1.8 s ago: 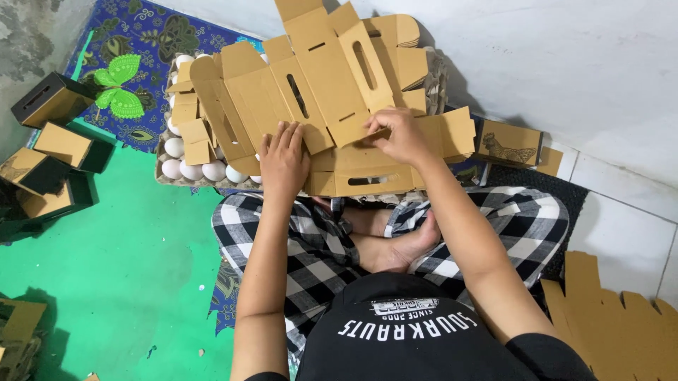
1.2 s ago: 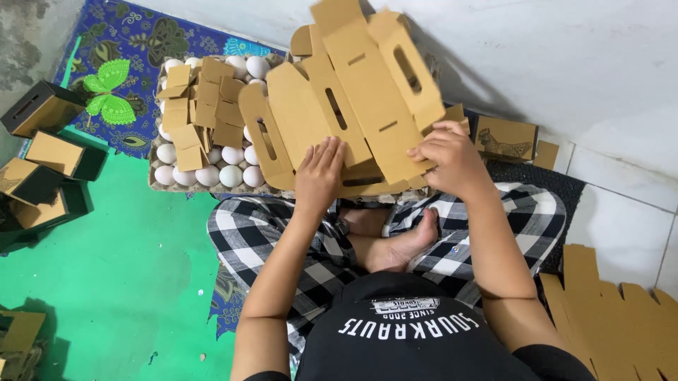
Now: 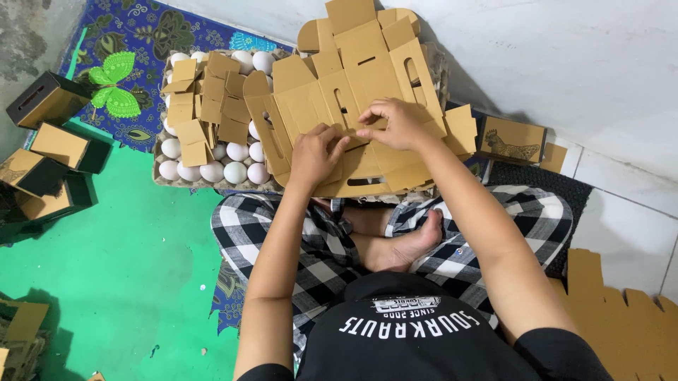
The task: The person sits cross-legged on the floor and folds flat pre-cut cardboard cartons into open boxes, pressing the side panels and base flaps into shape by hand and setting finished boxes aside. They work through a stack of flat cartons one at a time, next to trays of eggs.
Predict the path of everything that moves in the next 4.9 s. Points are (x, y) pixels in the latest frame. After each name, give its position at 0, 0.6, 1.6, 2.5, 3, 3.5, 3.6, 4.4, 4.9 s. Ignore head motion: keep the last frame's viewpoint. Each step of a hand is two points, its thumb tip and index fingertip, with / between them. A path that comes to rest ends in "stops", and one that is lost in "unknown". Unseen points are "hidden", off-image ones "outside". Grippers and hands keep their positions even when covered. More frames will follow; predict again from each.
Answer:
left hand: (347, 142)/(340, 142) (352, 151)/(345, 137) (325, 127)/(324, 112) (342, 119)/(309, 89) (342, 124)/(323, 91) (341, 122)/(323, 90) (341, 118)/(319, 87) (343, 134)/(311, 102) (322, 188)/(312, 138)
right hand: (359, 136)/(364, 125) (349, 151)/(364, 128) (376, 123)/(368, 107) (335, 71)/(327, 73) (339, 108)/(321, 84) (351, 89)/(354, 82) (341, 91)/(334, 66) (339, 94)/(342, 80) (338, 92)/(347, 58)

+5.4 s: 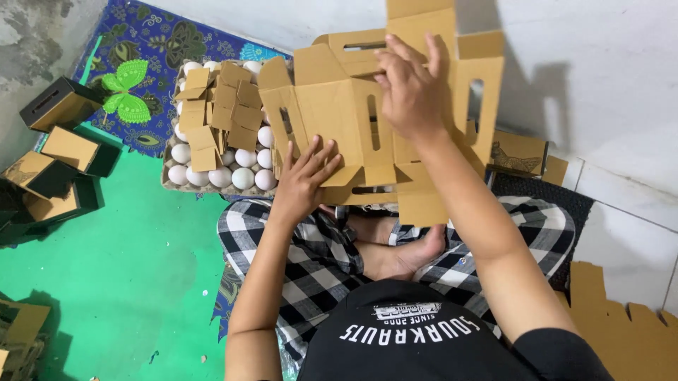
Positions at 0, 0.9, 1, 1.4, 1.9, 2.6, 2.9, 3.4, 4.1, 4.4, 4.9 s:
left hand: (324, 181)/(339, 155) (349, 152)/(339, 127) (349, 152)/(340, 127) (342, 156)/(335, 130) (348, 155)/(334, 132) (329, 154)/(336, 135) (338, 128)/(326, 121) (336, 90)/(330, 59) (349, 110)/(341, 87) (348, 104)/(342, 92) (344, 101)/(316, 90)
right hand: (384, 61)/(381, 59) (344, 168)/(359, 129) (345, 163)/(359, 127) (357, 156)/(365, 122) (349, 154)/(363, 118) (375, 152)/(367, 118) (379, 153)/(369, 122) (378, 156)/(369, 120) (347, 129)/(344, 75) (348, 135)/(342, 85) (345, 131)/(348, 83)

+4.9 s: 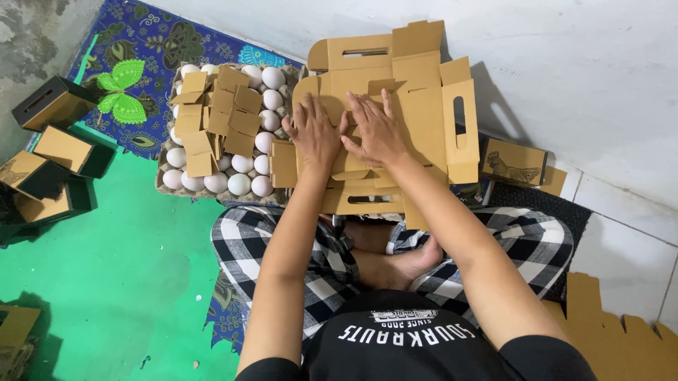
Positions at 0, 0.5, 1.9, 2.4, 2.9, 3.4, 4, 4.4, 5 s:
brown die-cut cardboard carton with handle slots: (379, 127) (379, 126) (385, 128) (384, 136) (413, 137) stops
left hand: (343, 110)/(315, 97) (343, 114)/(342, 104) (319, 145)/(291, 119) (311, 154)/(306, 131) (352, 165)/(338, 130) (325, 187)/(333, 145) (335, 150)/(327, 137) (329, 156)/(328, 136) (338, 122)/(342, 105)
right hand: (343, 139)/(348, 92) (351, 141)/(347, 93) (354, 116)/(372, 79) (468, 108)/(484, 79) (488, 113)/(521, 87) (343, 165)/(343, 150) (329, 167)/(341, 139) (339, 162)/(339, 133) (353, 140)/(347, 125)

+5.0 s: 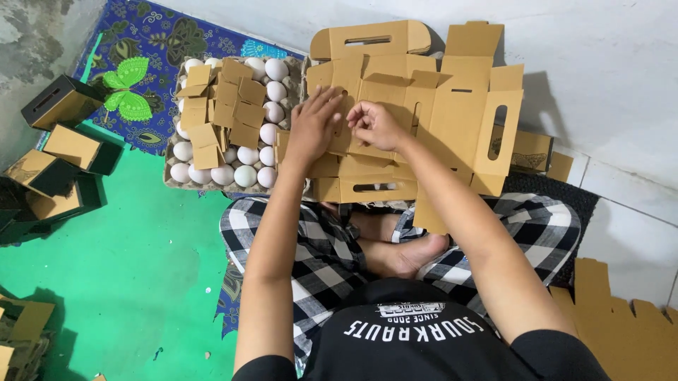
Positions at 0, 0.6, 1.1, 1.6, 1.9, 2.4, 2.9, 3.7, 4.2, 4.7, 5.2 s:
brown die-cut cardboard carton with handle slots: (413, 124) (418, 123) (418, 124) (410, 136) (411, 136) (410, 140) (411, 140) (412, 145) (378, 113) (350, 124) (353, 121)
left hand: (339, 115)/(343, 98) (352, 126)/(343, 99) (352, 126)/(336, 92) (344, 113)/(342, 74) (344, 114)/(345, 74) (347, 119)/(354, 81) (345, 114)/(339, 79) (369, 185)/(371, 156) (318, 141)/(327, 140) (343, 139)/(339, 119) (382, 117)/(368, 77)
right hand: (355, 134)/(349, 118) (366, 75)/(355, 58) (348, 89)/(344, 83) (351, 94)/(352, 88) (349, 95)/(352, 81) (349, 100)/(367, 96) (352, 99)/(367, 100) (498, 101)/(532, 83) (483, 99)/(490, 84) (420, 86)/(421, 71) (369, 128)/(383, 87)

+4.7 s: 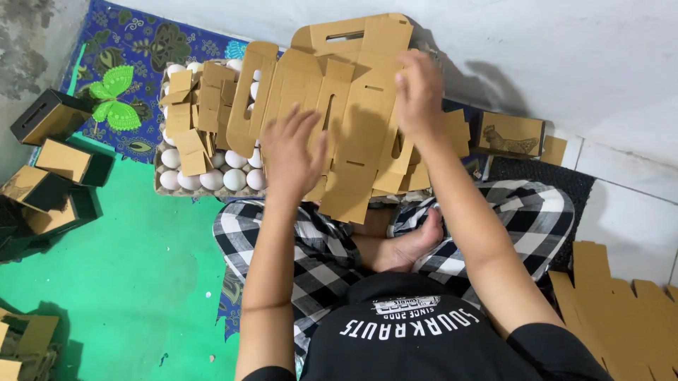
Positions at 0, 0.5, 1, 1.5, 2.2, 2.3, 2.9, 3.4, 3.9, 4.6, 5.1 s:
brown die-cut cardboard carton with handle slots: (329, 119) (336, 115) (335, 114) (335, 115) (337, 118) (337, 119) (338, 118) (336, 115) (347, 103) stops
left hand: (324, 134)/(318, 115) (364, 109)/(347, 70) (347, 113)/(314, 69) (343, 155)/(334, 104) (323, 184)/(329, 144) (322, 183)/(328, 147) (327, 162)/(324, 159) (330, 158)/(328, 156) (373, 145)/(366, 147) (384, 145)/(382, 142) (386, 143)/(384, 141)
right hand: (397, 74)/(397, 59) (353, 121)/(363, 78) (355, 111)/(365, 69) (396, 141)/(393, 93) (418, 191)/(409, 153) (418, 189)/(409, 153) (417, 154)/(421, 159) (416, 147)/(422, 147) (399, 134)/(402, 137) (397, 137)/(399, 141) (395, 139)/(396, 141)

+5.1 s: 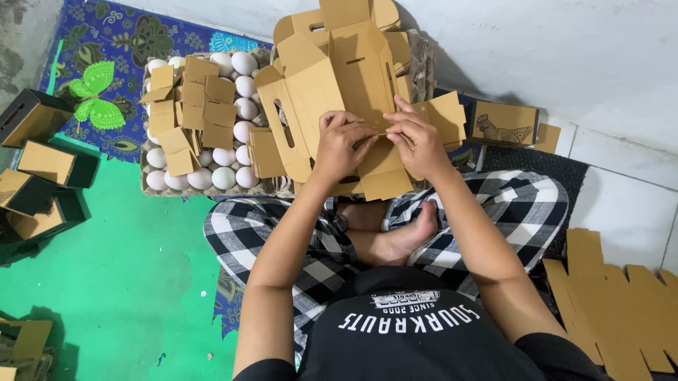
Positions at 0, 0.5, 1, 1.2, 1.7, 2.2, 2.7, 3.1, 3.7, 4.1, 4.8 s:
left hand: (378, 136)/(376, 134) (378, 137)/(377, 136) (369, 130)/(377, 127) (343, 122)/(329, 79) (348, 126)/(364, 115) (380, 142)/(371, 123) (371, 142)/(371, 128) (375, 144)/(370, 129) (376, 144)/(370, 134) (376, 145)/(369, 141) (367, 143)/(371, 134)
right hand: (387, 131)/(388, 133) (400, 199)/(393, 146) (394, 140)/(397, 124) (391, 126)/(396, 104) (391, 112)/(395, 116) (384, 107)/(397, 109) (363, 146)/(382, 124) (362, 150)/(382, 126) (362, 150)/(382, 133) (362, 149)/(387, 137) (363, 156)/(388, 139)

